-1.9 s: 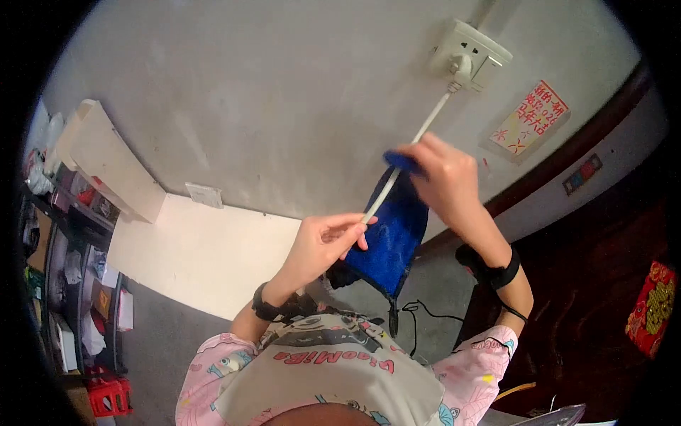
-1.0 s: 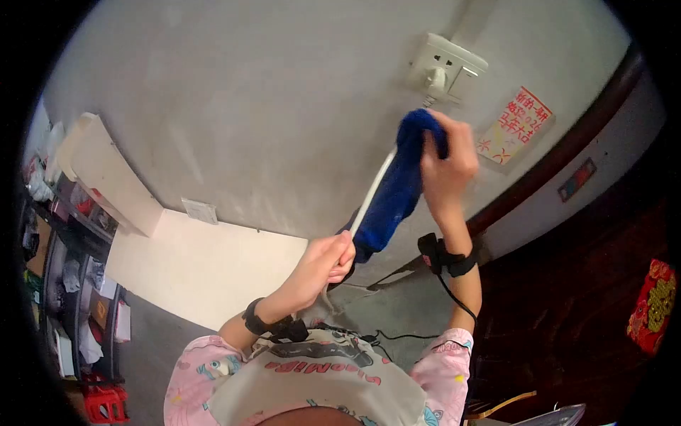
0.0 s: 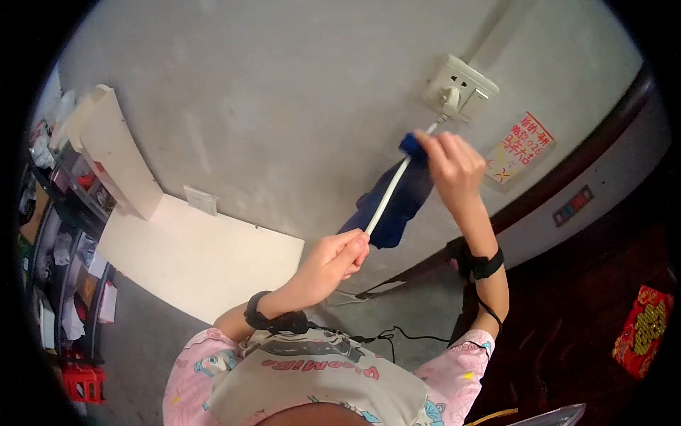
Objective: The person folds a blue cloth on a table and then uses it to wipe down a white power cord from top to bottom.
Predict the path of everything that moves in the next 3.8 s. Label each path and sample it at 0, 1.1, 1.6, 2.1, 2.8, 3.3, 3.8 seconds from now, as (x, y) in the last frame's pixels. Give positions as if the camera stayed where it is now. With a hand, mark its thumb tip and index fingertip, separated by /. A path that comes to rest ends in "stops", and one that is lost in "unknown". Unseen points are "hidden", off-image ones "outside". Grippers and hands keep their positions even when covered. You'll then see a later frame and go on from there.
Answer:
blue cloth: (394, 202) (414, 180) (393, 218) (403, 200) (414, 201) (374, 210) (374, 233)
white power cord: (387, 196) (395, 182) (388, 186) (395, 172) (396, 186) (391, 204) (387, 211)
left hand: (364, 237)/(357, 261) (366, 240)/(363, 261) (367, 234)/(375, 223) (390, 188)/(392, 176) (387, 198)/(395, 188) (367, 240)/(361, 224) (366, 236)/(355, 225)
right hand: (427, 148)/(420, 137) (447, 149)/(458, 135) (414, 183)/(419, 174) (415, 169)/(408, 154) (435, 170)/(433, 151) (405, 187)/(383, 180) (400, 214)/(372, 207)

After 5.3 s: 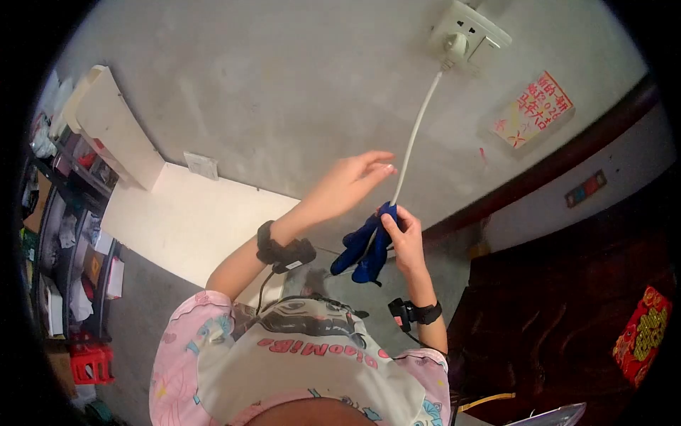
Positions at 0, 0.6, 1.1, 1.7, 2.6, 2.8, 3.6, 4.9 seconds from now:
blue cloth: (368, 245) (355, 258) (343, 246) (357, 237) (373, 226) (376, 226) (371, 233) (370, 250)
white power cord: (402, 176) (392, 187) (406, 182) (395, 182) (413, 167) (411, 172) (404, 173) (398, 193)
left hand: (386, 167)/(388, 155) (396, 169)/(403, 170) (403, 177)/(410, 179) (395, 176)/(399, 175) (411, 178)/(412, 175) (408, 179)/(413, 182) (401, 179)/(403, 186) (374, 237)/(377, 226)
right hand: (382, 213)/(378, 209) (363, 241)/(364, 237) (354, 237)/(354, 228) (369, 212)/(368, 212) (404, 192)/(394, 189) (402, 195)/(392, 194) (408, 195)/(386, 202) (390, 237)/(383, 220)

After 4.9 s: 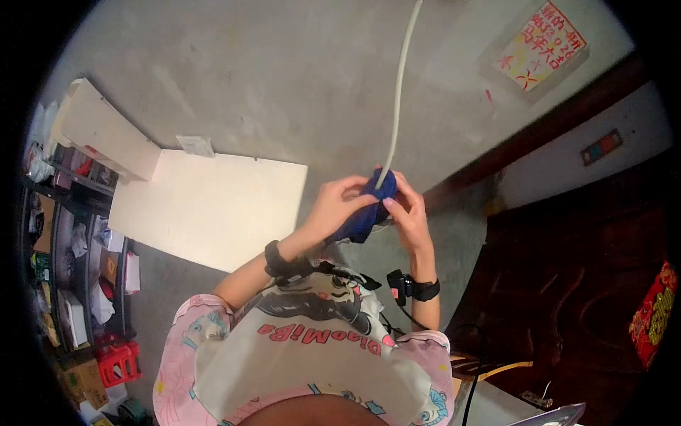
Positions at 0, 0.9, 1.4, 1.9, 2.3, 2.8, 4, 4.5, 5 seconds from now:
blue cloth: (366, 211) (357, 227) (384, 263) (428, 341) (457, 322) (505, 295) (418, 310) (409, 319) (422, 331)
white power cord: (393, 144) (383, 158) (398, 182) (439, 250) (473, 291) (472, 264) (436, 227) (437, 237) (443, 249)
left hand: (371, 196)/(373, 183) (378, 182)/(379, 181) (409, 209)/(411, 206) (432, 341)/(458, 292) (483, 325)/(491, 297) (484, 311)/(486, 299) (443, 264)/(441, 242) (445, 244)/(450, 237) (458, 243)/(457, 233)
right hand: (387, 195)/(378, 175) (369, 216)/(372, 210) (392, 258)/(396, 253) (450, 331)/(448, 322) (508, 297)/(500, 301) (547, 254)/(507, 257) (438, 273)/(431, 271) (430, 294)/(422, 294) (438, 316)/(434, 314)

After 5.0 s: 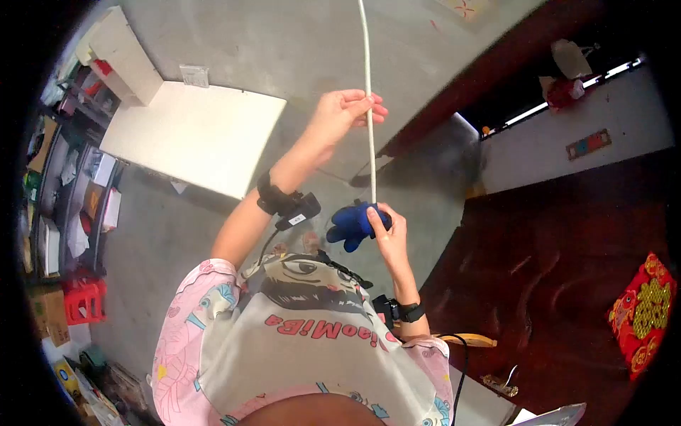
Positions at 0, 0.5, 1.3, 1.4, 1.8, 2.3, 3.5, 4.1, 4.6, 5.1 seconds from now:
blue cloth: (353, 225) (367, 242) (374, 219) (367, 221) (372, 248) (383, 256) (348, 239) (379, 224) (342, 199) (318, 190)
white power cord: (369, 117) (377, 129) (384, 126) (380, 125) (373, 141) (379, 150) (361, 160) (344, 162) (348, 153) (323, 140)
left hand: (374, 95)/(381, 99) (379, 92)/(386, 95) (379, 79)/(385, 81) (379, 81)/(384, 85) (369, 89)/(374, 91) (369, 88)/(376, 89) (383, 200)/(392, 196) (357, 202)/(371, 210) (360, 237)/(343, 228) (345, 246)/(321, 225)
right hand: (370, 206)/(369, 210) (383, 225)/(383, 226) (396, 190)/(386, 190) (386, 197)/(380, 200) (385, 227)/(382, 229) (400, 243)/(402, 240) (356, 236)/(354, 227) (412, 205)/(412, 203) (351, 204)/(353, 193) (333, 186)/(330, 175)

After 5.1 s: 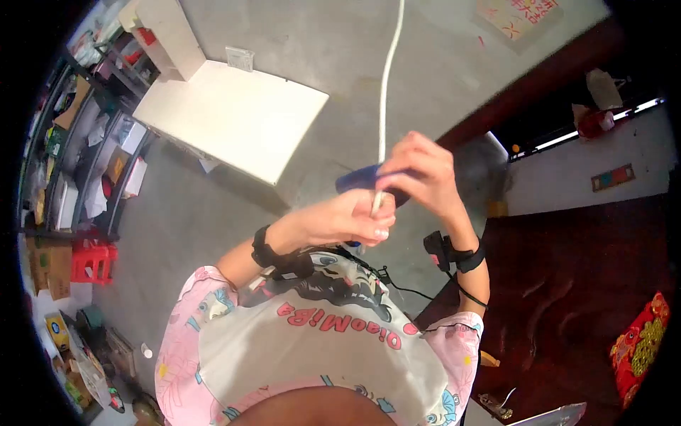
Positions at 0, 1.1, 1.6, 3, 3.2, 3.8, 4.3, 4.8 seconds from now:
blue cloth: (370, 179) (368, 191) (346, 184) (349, 189) (343, 180) (372, 169) (403, 160) (423, 207)
white power cord: (382, 133) (359, 123) (356, 126) (351, 124) (351, 121) (361, 126) (366, 136) (405, 122)
left hand: (389, 236)/(368, 213) (364, 234)/(339, 212) (351, 241)/(335, 215) (358, 237)/(338, 218) (355, 234)/(337, 217) (341, 246)/(349, 235) (396, 210)/(374, 227) (427, 193)/(425, 199)
right hand: (384, 178)/(384, 167) (360, 184)/(366, 168) (355, 176)/(358, 165) (357, 174)/(362, 160) (356, 168)/(360, 150) (379, 135)/(383, 124) (444, 115)/(436, 119) (452, 184)/(443, 188)

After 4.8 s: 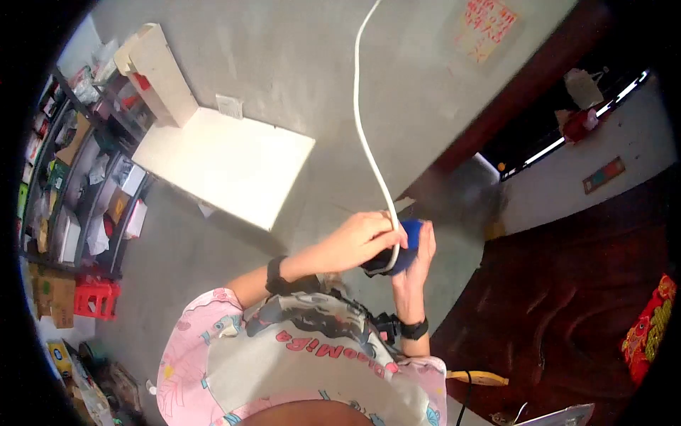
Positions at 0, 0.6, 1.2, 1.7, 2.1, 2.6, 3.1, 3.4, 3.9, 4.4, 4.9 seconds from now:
blue cloth: (402, 245) (400, 263) (378, 247) (332, 232) (352, 227) (378, 239) (396, 265) (412, 274) (408, 259) (388, 254) (378, 282)
white power cord: (375, 168) (388, 137) (359, 140) (297, 150) (304, 144) (317, 143) (341, 153) (363, 155) (380, 178) (366, 166) (334, 151)
left hand: (400, 233)/(400, 238) (412, 239)/(420, 237) (401, 229)/(406, 230) (331, 172)/(334, 182) (317, 136)/(326, 153) (314, 109)/(325, 128) (345, 124)/(359, 95) (376, 143)/(380, 129) (423, 217)/(428, 218) (408, 181)/(410, 189) (339, 119)/(352, 134)
right hand: (427, 220)/(419, 225) (430, 245)/(420, 242) (385, 248)/(393, 236) (349, 229)/(351, 212) (364, 229)/(367, 213) (390, 239)/(391, 227) (412, 256)/(403, 256) (421, 268)/(408, 262) (418, 248)/(411, 240) (398, 246)/(395, 243) (389, 278)/(385, 275)

